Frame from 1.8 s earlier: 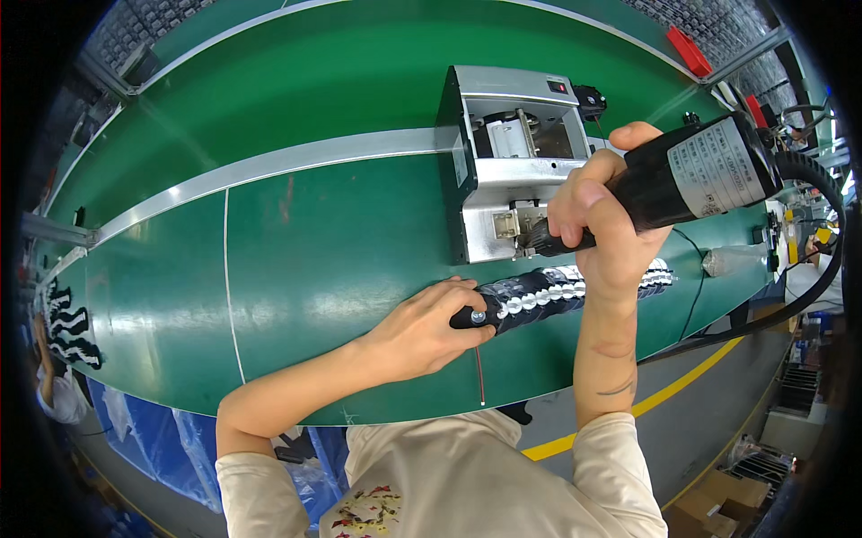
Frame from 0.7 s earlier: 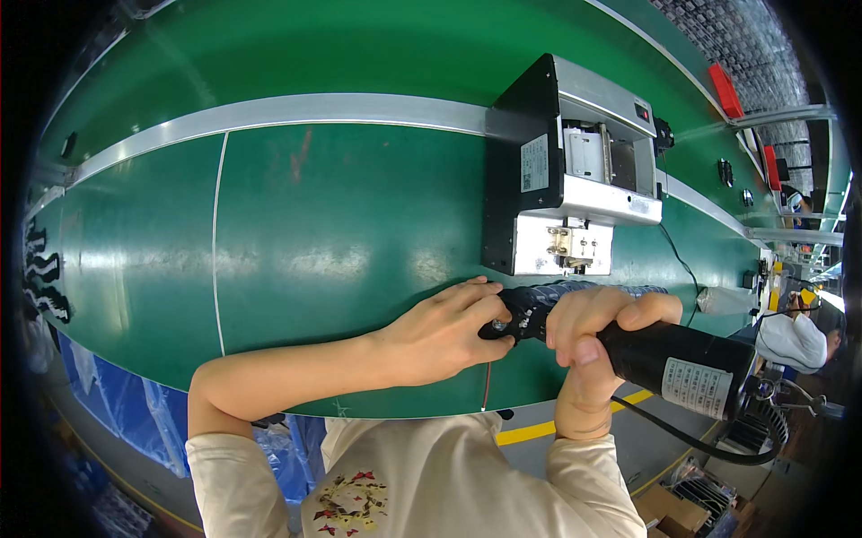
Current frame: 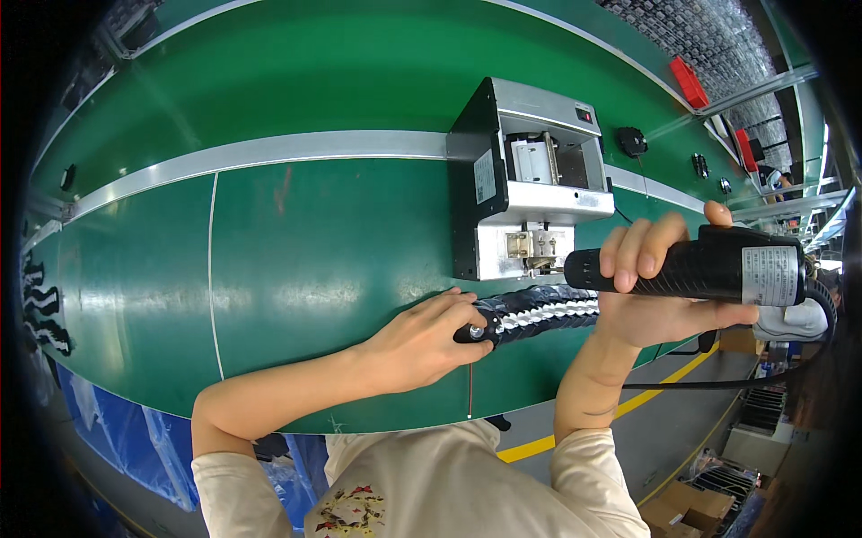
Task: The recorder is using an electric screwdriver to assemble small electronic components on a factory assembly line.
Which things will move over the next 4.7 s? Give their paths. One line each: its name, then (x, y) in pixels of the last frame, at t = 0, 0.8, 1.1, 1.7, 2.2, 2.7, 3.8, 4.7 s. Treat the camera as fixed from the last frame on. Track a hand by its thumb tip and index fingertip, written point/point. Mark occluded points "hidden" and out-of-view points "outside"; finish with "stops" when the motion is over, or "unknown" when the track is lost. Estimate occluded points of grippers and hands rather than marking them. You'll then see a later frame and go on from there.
black electric screwdriver: (687, 268) (702, 276) (733, 189) (679, 252) (656, 315) (612, 364) (689, 321) (644, 269)
black round component with red wire: (473, 330) (468, 331) (475, 329) (472, 331) (471, 330) (473, 332) (441, 356) (573, 91)
left hand: (462, 358)/(485, 348) (457, 357)/(483, 349) (459, 356)/(486, 348) (461, 356)/(484, 349) (457, 356)/(483, 348) (461, 357)/(484, 348) (410, 354)/(449, 323) (287, 135)/(267, 156)
right hand: (757, 330)/(718, 184) (773, 340)/(753, 202) (803, 262)/(765, 132) (751, 314)/(694, 170) (725, 370)/(666, 251) (655, 413)/(604, 321) (733, 358)/(712, 237) (607, 287)/(636, 220)

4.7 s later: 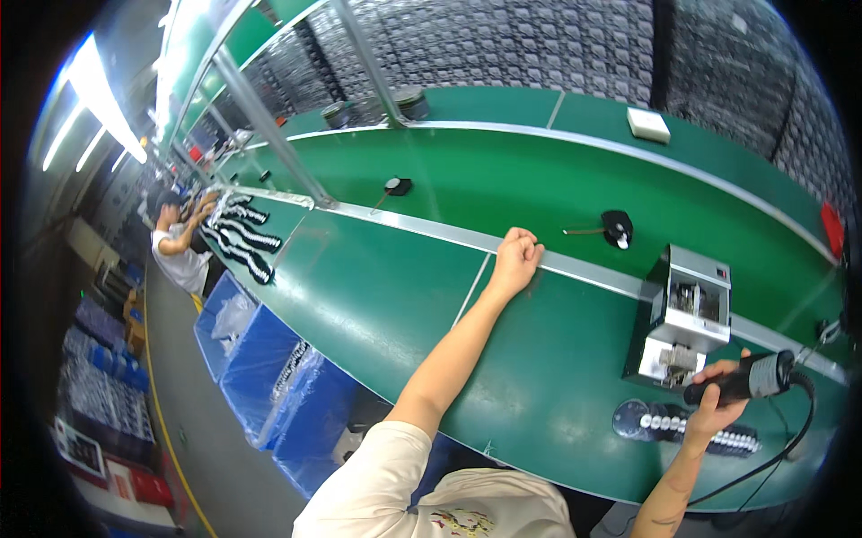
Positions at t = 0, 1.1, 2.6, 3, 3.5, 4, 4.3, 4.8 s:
black electric screwdriver: (741, 382) (731, 418) (740, 430) (752, 436) (767, 373) (747, 413) (724, 425) (711, 436)
black round component with red wire: (397, 187) (403, 219) (619, 413) (624, 415) (624, 420) stops
left hand: (541, 248)/(525, 257) (370, 215)/(375, 218) (607, 435)/(623, 431) (606, 439)/(628, 435) (605, 442)/(629, 435) (613, 439)/(630, 434) stops
right hand: (712, 386)/(745, 348) (711, 399)/(739, 363) (719, 404)/(738, 357) (752, 449)/(756, 349) (782, 374)/(764, 300) (749, 414)/(741, 347) (721, 416)/(717, 362) (694, 419)/(697, 371)

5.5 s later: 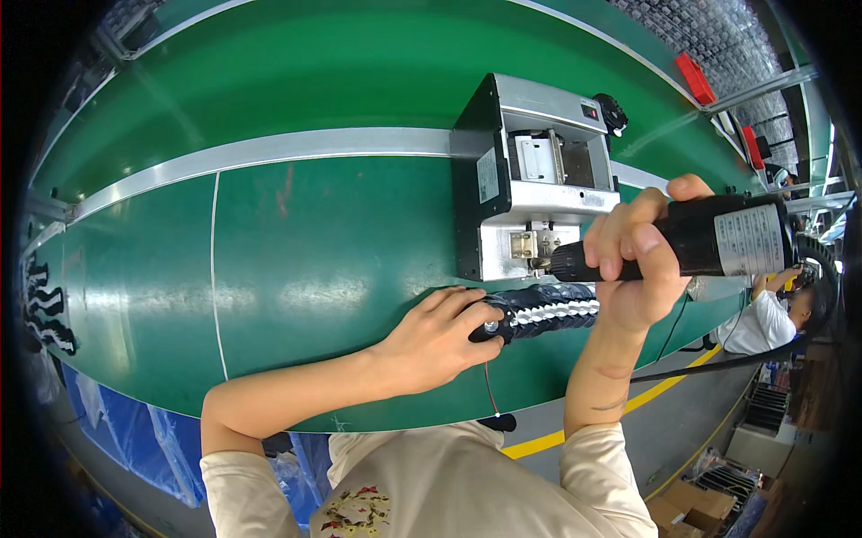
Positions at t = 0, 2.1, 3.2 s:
black electric screwdriver: (680, 242) (676, 316) (524, 226)
black round component with red wire: (485, 323) (356, 86) (356, 86)
left hand: (471, 351)/(489, 344) (270, 174)/(263, 146) (300, 368)/(293, 360)
right hand: (645, 231)/(677, 171) (672, 327)/(707, 249) (463, 404)/(491, 376)

